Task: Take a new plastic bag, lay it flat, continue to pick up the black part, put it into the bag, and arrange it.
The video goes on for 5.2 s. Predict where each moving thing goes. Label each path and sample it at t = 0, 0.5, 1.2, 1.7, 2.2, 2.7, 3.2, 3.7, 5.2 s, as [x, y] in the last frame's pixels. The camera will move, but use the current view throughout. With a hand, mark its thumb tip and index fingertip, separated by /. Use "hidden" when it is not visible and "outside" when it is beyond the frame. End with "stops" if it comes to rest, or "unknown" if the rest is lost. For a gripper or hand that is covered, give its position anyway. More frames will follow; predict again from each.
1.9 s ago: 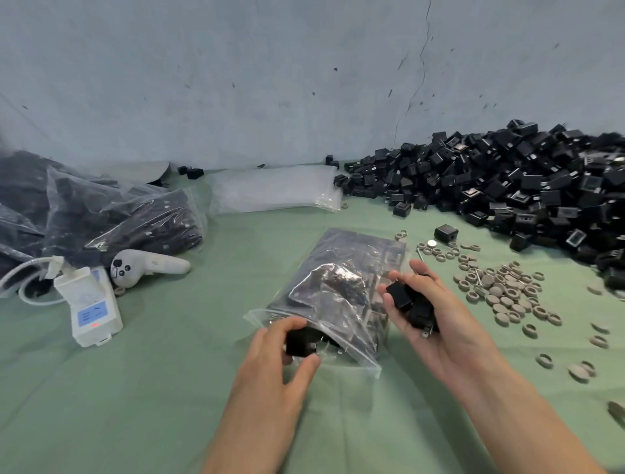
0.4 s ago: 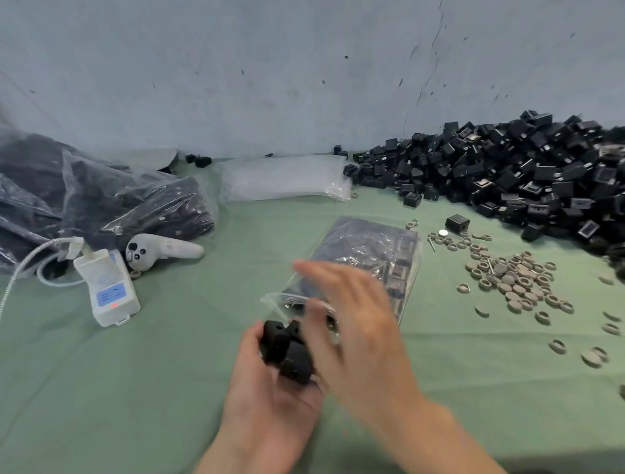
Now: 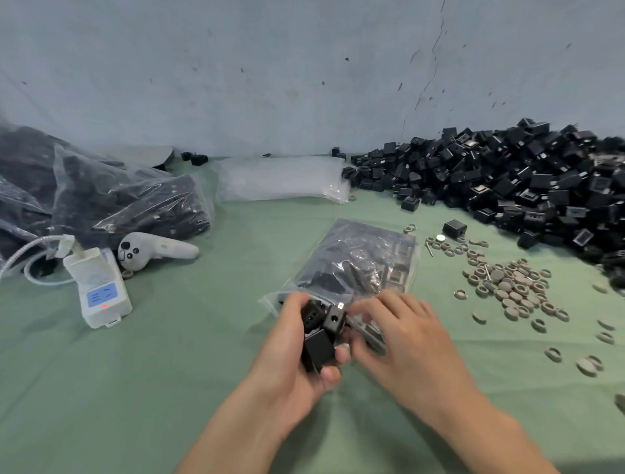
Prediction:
clear zip bag of black chargers: [353, 272] [356, 271] [356, 272] [354, 271] [352, 272] [350, 272] [353, 270] [349, 272] [313, 268]
handful of black charger plugs: [320, 332] [347, 322] [345, 316] [316, 342] [337, 315] [344, 317] hidden hidden hidden
left hand: [317, 295]/[347, 314] [357, 292]/[356, 286] [357, 304]/[365, 312] [314, 308]/[314, 311] [350, 303]/[342, 282] [358, 331]/[360, 300] [368, 316]/[373, 282] [368, 314]/[369, 268] [538, 235]/[534, 213]
right hand: [354, 331]/[351, 314] [371, 306]/[368, 304] [372, 305]/[367, 303] [371, 306]/[365, 301] [371, 307]/[365, 301] [369, 304]/[364, 301] [368, 304]/[364, 306] [366, 307]/[363, 309] [558, 261]/[566, 249]

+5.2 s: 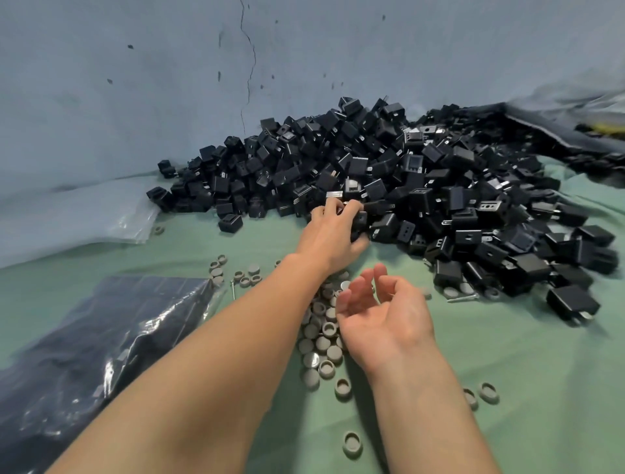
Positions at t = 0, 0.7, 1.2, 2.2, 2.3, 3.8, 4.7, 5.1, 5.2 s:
clear zip bag of black chargers: [93, 357] [93, 357] [93, 357] [149, 346] [136, 353] stops
handful of black charger plugs: [350, 217] [313, 227] [218, 287] hidden hidden outside outside outside outside
left hand: [365, 235]/[359, 209] [324, 200]/[325, 206] [227, 232]/[232, 254] unknown
right hand: [369, 277]/[372, 261] [366, 282]/[368, 263] [294, 298]/[279, 285] outside outside outside outside outside outside

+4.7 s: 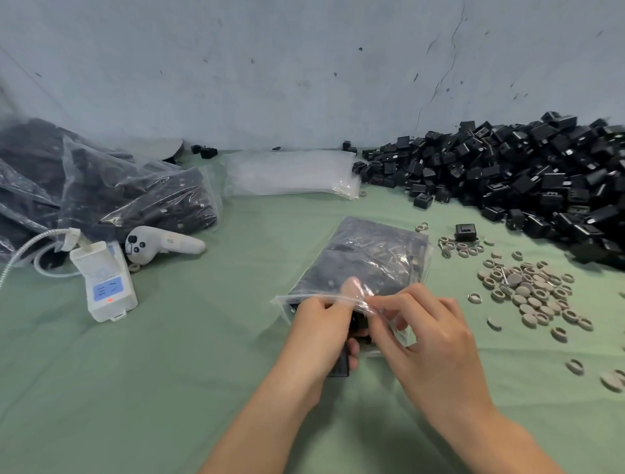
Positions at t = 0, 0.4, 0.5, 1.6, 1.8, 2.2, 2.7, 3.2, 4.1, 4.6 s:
handful of black charger plugs: [343, 347] [335, 354] [345, 349] [345, 341] [330, 393] [333, 380] [336, 365] [339, 377] [310, 325] hidden
left hand: [357, 276]/[371, 313] [333, 292]/[348, 312] [342, 292]/[348, 284] [364, 335]/[362, 323] [357, 315]/[355, 335] [365, 287]/[358, 310] [343, 310]/[358, 314] [332, 305]/[337, 308] [314, 320]/[316, 305] [350, 321]/[364, 302]
right hand: [376, 312]/[370, 306] [374, 313]/[368, 309] [375, 313]/[369, 309] [380, 334]/[373, 303] [380, 323]/[374, 296] [379, 322]/[370, 291] [377, 318]/[366, 289] [376, 315]/[365, 287] [375, 311]/[364, 284] [369, 328]/[362, 293]

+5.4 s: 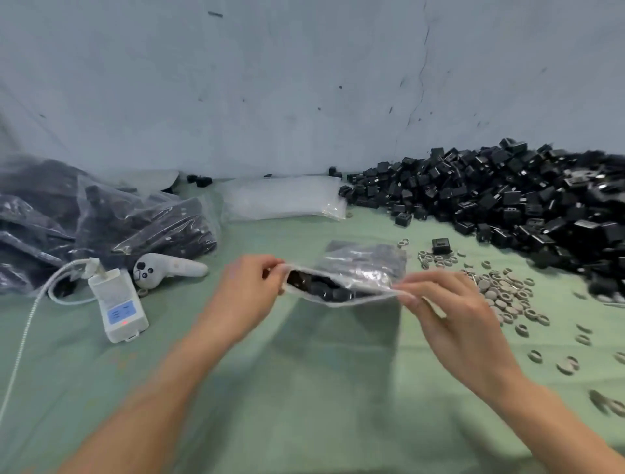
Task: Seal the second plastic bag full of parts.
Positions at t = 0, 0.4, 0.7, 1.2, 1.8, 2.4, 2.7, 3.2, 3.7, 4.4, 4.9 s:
clear zip bag of black chargers: [353, 274] [356, 211] [368, 162] [361, 268] [359, 266] [357, 266] [355, 268] [342, 273] [342, 274] [344, 275] [346, 279]
left hand: [288, 265]/[290, 284] [285, 75]/[292, 81] [312, 126]/[320, 135] [306, 311]/[311, 323] [321, 304]/[328, 319] [328, 306]/[331, 315] [326, 307]/[324, 317] [286, 301]/[289, 311] [375, 319]/[383, 338] [371, 327]/[372, 331] [290, 313]/[292, 315]
right hand: [402, 294]/[394, 292] [413, 74]/[414, 78] [443, 137]/[428, 140] [442, 309]/[424, 294] [331, 306]/[325, 317] [343, 311]/[347, 311] [376, 308]/[383, 308] [386, 315]/[380, 328] [383, 326]/[375, 344] [384, 330]/[381, 340] [392, 330]/[396, 340]

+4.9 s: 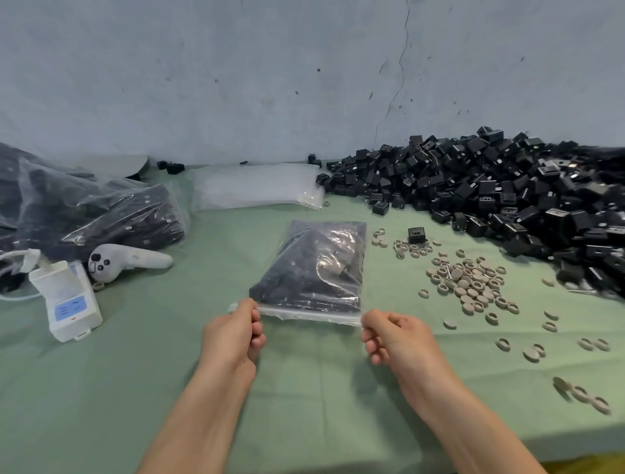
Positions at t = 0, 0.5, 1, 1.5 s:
clear zip bag of black chargers: [314, 271] [313, 274] [312, 271] [246, 190]
left hand: [256, 307]/[256, 309] [308, 318]/[320, 339] [279, 304]/[297, 312] [176, 140]/[195, 150]
right hand: [361, 323]/[363, 334] [356, 331]/[353, 340] [332, 315]/[335, 332] [247, 186]/[253, 215]

